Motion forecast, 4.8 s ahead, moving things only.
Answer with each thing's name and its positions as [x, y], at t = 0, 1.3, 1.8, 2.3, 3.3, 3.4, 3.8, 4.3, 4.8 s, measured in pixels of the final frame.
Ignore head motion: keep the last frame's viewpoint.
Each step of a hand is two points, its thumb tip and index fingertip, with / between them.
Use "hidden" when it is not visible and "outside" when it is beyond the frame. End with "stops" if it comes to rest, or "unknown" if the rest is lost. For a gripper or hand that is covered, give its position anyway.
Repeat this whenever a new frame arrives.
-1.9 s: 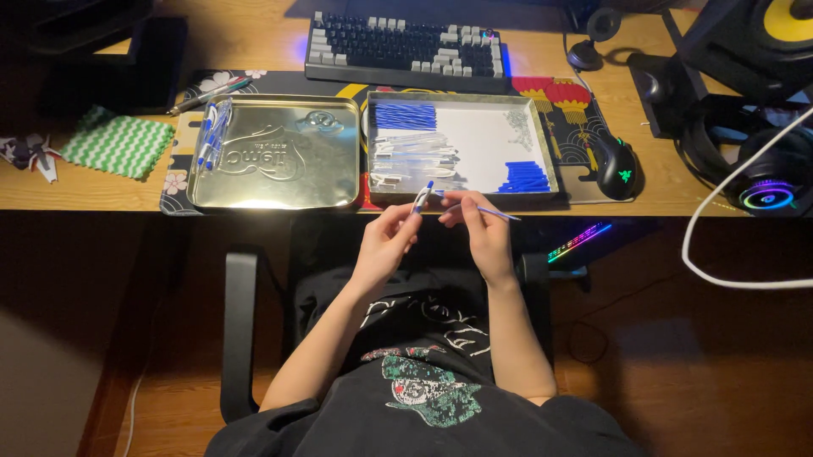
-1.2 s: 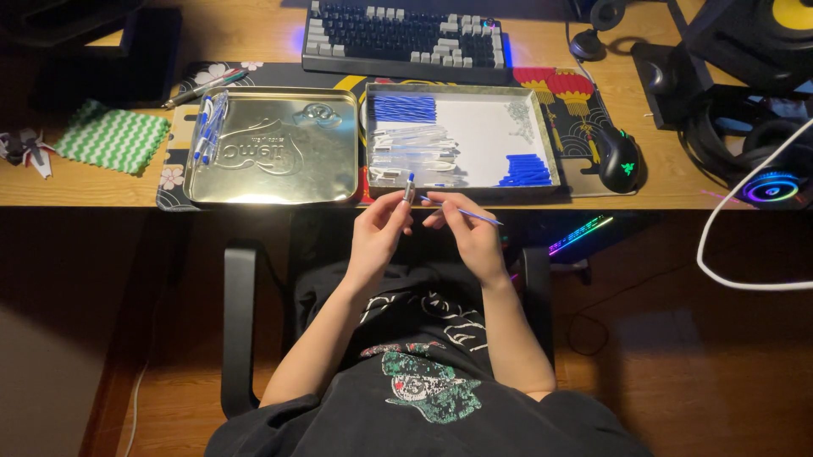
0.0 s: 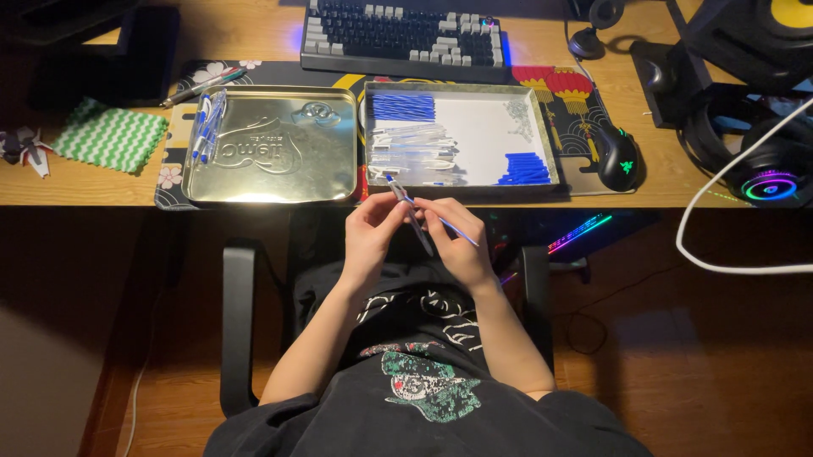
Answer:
clear pen barrel with white clip: [409, 213] [425, 212] [434, 218] [441, 230] [432, 224] [434, 227] [426, 216] [460, 202] [469, 142]
small blue pen plunger: [389, 179] [426, 200] [445, 207] [523, 159] hidden hidden hidden hidden hidden
thin blue pen refill: [456, 230] [455, 207] [477, 207] [549, 166] [488, 213] [483, 217] [460, 235] [499, 198] [523, 157]
left hand: [408, 204]/[403, 192] [432, 223]/[425, 209] [438, 230]/[434, 217] [443, 238]/[443, 230] [432, 229]/[431, 196] [430, 230]/[427, 188] [402, 208]/[404, 188] [430, 222]/[432, 211] [429, 223]/[434, 217]
right hand: [427, 210]/[414, 200] [429, 208]/[424, 200] [448, 205]/[443, 201] [523, 163]/[525, 159] [528, 187]/[503, 188] [495, 216]/[476, 210] [447, 240]/[443, 231] [464, 201]/[464, 191] [460, 158]/[463, 149]

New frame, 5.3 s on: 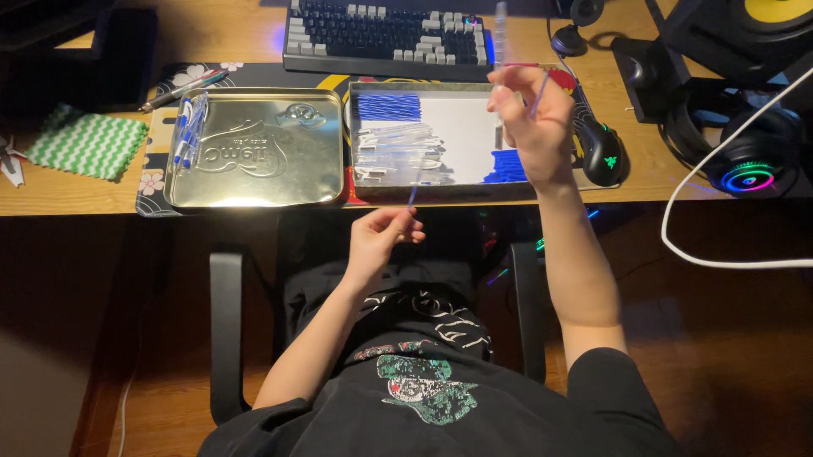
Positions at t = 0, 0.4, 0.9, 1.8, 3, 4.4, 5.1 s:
clear pen barrel with white clip: [499, 61] [418, 110] hidden hidden hidden hidden hidden
thin blue pen refill: [540, 93] [459, 109] [439, 109] [398, 109] [496, 84] [489, 112] [483, 127]
thin blue pen refill: [415, 184] [378, 158] [371, 156] [371, 156] hidden hidden hidden
blue and white click pen: hidden hidden hidden hidden hidden [195, 112] [238, 97]
left hand: [407, 215]/[414, 214] [379, 198]/[386, 192] [373, 194]/[379, 190] [371, 193]/[376, 191] [358, 121]/[357, 124] [200, 118]/[203, 125] [233, 113]/[230, 105]
right hand: [498, 91]/[492, 82] [435, 125]/[435, 114] [419, 113]/[407, 100] [380, 123]/[368, 121] [497, 94]/[500, 91] [479, 114]/[477, 109] [476, 134]/[463, 136]

